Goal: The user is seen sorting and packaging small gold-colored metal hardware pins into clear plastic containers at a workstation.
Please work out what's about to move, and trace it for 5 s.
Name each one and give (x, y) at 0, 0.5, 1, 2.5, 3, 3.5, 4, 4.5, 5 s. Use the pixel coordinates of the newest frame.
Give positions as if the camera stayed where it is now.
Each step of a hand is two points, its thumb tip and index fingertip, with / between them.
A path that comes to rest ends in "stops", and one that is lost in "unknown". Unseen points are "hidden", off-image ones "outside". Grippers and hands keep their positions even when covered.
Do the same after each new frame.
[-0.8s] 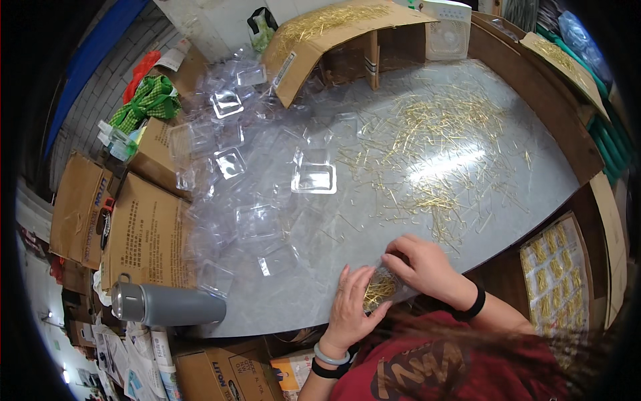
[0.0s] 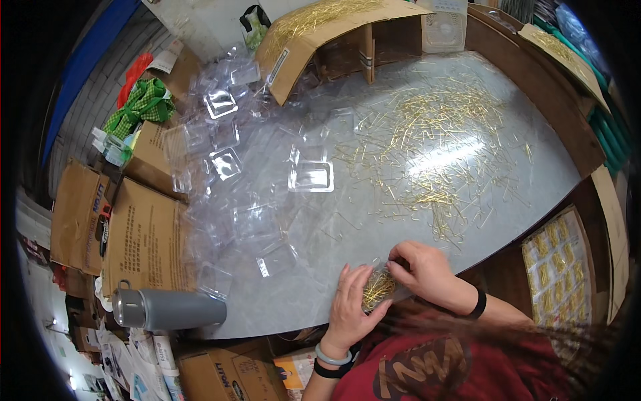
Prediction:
left hand: (389, 301)/(371, 268) (388, 301)/(370, 267) (388, 301)/(372, 270) (387, 305)/(364, 266) (387, 304)/(365, 266) (387, 305)/(358, 269) (350, 301)/(346, 300) (360, 291)/(356, 284) (359, 299)/(340, 272)
right hand: (393, 263)/(394, 257) (387, 273)/(386, 265) (400, 280)/(395, 269) (382, 322)/(379, 310) (385, 306)/(383, 297) (385, 286)/(384, 267) (375, 294)/(367, 270) (379, 296)/(368, 265) (386, 300)/(372, 271)

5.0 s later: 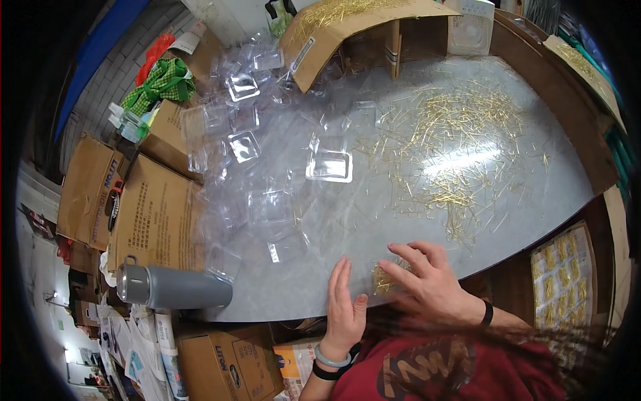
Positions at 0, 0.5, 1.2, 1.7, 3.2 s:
clear plastic container of gold pins: (385, 278) (395, 256) (391, 261) stops
left hand: (368, 292)/(351, 262) (387, 288)/(375, 268) (399, 282)/(377, 258) (398, 288)/(379, 257) (399, 282)/(386, 256)
right hand: (394, 295)/(384, 264) (404, 276)/(405, 243) (413, 274)/(414, 264) (401, 282)/(403, 274) (408, 251)/(409, 237)

